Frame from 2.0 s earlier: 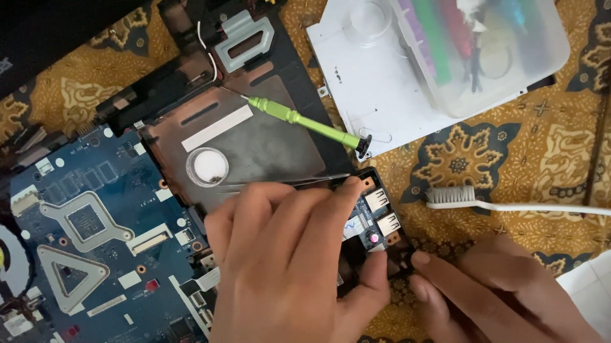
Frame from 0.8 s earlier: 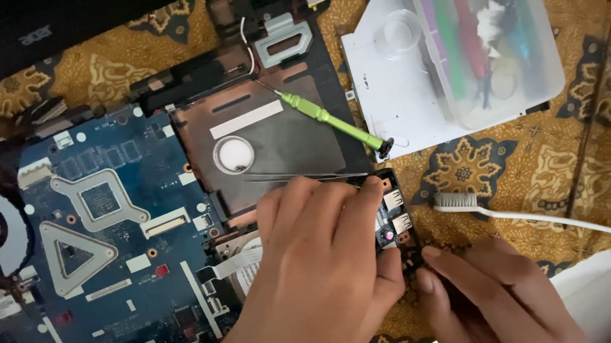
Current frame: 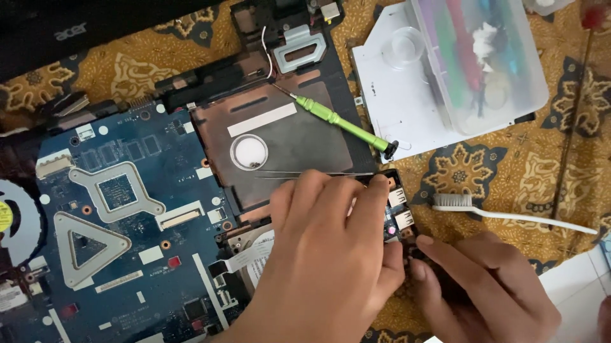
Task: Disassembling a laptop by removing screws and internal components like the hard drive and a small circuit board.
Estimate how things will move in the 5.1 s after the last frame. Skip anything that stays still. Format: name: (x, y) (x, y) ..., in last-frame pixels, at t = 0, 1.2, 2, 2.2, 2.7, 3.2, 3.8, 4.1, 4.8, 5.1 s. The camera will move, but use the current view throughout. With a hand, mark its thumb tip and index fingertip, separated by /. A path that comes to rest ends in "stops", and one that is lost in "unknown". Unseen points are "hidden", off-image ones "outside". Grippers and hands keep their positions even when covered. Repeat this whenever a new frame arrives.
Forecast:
small blue USB circuit board: (396, 212) (395, 204) (400, 209) (399, 205) (400, 203) (404, 207) (403, 203) (403, 202) (388, 200) (388, 200)
left hand: (391, 243)/(386, 184) (389, 237)/(383, 179) (400, 239)/(389, 183) (405, 236)/(387, 180) (398, 232)/(389, 180) (396, 232)/(399, 187) (400, 234)/(399, 198) (397, 245)/(397, 197) (166, 316)/(159, 264) outside/(151, 288)
right hand: (418, 257)/(425, 240) (418, 275)/(413, 241) (421, 269)/(414, 246) (423, 273)/(415, 248) (416, 277)/(413, 242) (418, 261)/(416, 233) (418, 264)/(417, 232) (423, 262)/(419, 229) (421, 233)/(419, 201) (400, 190)/(402, 138)

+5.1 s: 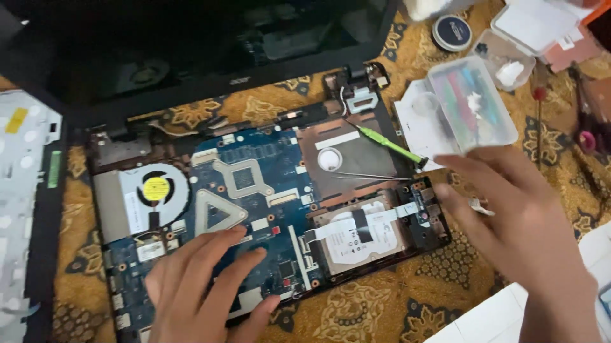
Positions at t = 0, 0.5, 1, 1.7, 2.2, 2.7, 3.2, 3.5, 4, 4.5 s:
green precision screwdriver: (387, 143) (391, 135) (421, 154) (408, 160) (404, 158) (410, 157) (418, 160) (423, 161) (423, 166) (462, 178)
left hand: (278, 294)/(265, 251) (287, 239)/(288, 208) (333, 168)/(338, 167) (320, 160)/(322, 170) (328, 161)/(323, 164) (341, 172)/(335, 155) (355, 164)/(351, 161) (359, 166)/(357, 163) (361, 164)/(354, 173) (398, 185)/(388, 190)
right hand: (443, 191)/(443, 159) (405, 148)/(416, 143) (424, 164)/(419, 151) (415, 155)/(409, 148) (408, 157)/(405, 148) (422, 155)/(418, 145) (426, 158)/(417, 148) (429, 160)/(421, 149) (427, 166)/(421, 151) (462, 177)/(454, 169)

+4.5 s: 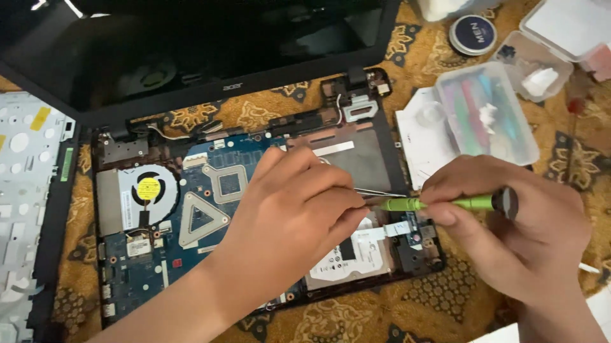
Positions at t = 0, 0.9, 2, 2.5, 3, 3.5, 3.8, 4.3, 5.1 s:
green precision screwdriver: (439, 204) (535, 293) (483, 256) (478, 257) (476, 258) (473, 254) (471, 254) (482, 251) (478, 255)
left hand: (367, 207)/(357, 212) (431, 273)/(424, 258) (438, 243)/(430, 244) (419, 250)/(429, 246) (416, 249)/(431, 243) (387, 269)/(397, 254) (407, 295)/(409, 243) (414, 280)/(408, 246) (402, 271)/(415, 230)
right hand: (435, 204)/(429, 194) (558, 292)/(532, 281) (455, 278)/(518, 245) (463, 285)/(512, 253) (468, 285)/(512, 266) (466, 279)/(505, 248) (450, 271)/(487, 242) (490, 261)/(491, 230) (456, 272)/(523, 257)

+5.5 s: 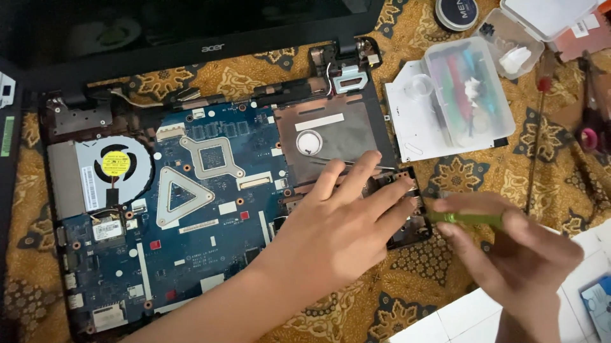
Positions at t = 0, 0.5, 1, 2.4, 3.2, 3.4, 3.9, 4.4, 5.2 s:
green precision screwdriver: (465, 218) (470, 224) (480, 222) (294, 185) (344, 156) (343, 160) (329, 179) (324, 183) (323, 187)
white ribbon cable with black tape: (305, 218) (305, 218) (305, 218) (305, 218) (336, 212) (335, 212) (340, 225) (349, 229) (341, 226)
left hand: (387, 244)/(407, 200) (387, 247)/(409, 200) (354, 241)/(373, 177) (267, 267)/(260, 221) (263, 260)/(281, 229) (262, 262)/(284, 235) (253, 258)/(280, 231) (252, 257)/(272, 234) (261, 244)/(271, 222)
right hand: (450, 239)/(508, 206) (441, 235)/(483, 207) (443, 240)/(519, 210) (305, 236)/(290, 198) (353, 204)/(325, 178) (349, 213)/(327, 188) (352, 223)/(339, 222) (358, 220)/(349, 222) (349, 231)/(333, 221)

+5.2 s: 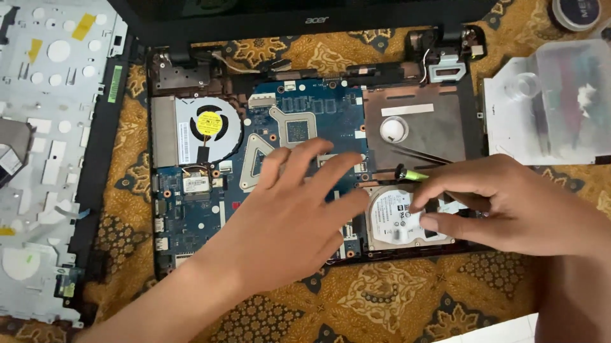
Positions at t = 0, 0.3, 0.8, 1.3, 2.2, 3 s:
green precision screwdriver: (416, 176) (418, 168) (419, 172) (568, 171) (528, 201) (554, 227)
white ribbon cable with black tape: (416, 219) (423, 207) (419, 216) (422, 212) (423, 211) (414, 211)
left hand: (339, 223)/(353, 202) (327, 227)/(351, 208) (378, 228)/(355, 224) (371, 220)/(355, 230) (369, 219)/(351, 235) (370, 213)/(353, 229)
right hand: (427, 225)/(407, 212) (423, 218)/(397, 198) (423, 219)/(391, 193) (522, 193)/(505, 171) (530, 221)/(543, 207) (424, 223)/(422, 199)

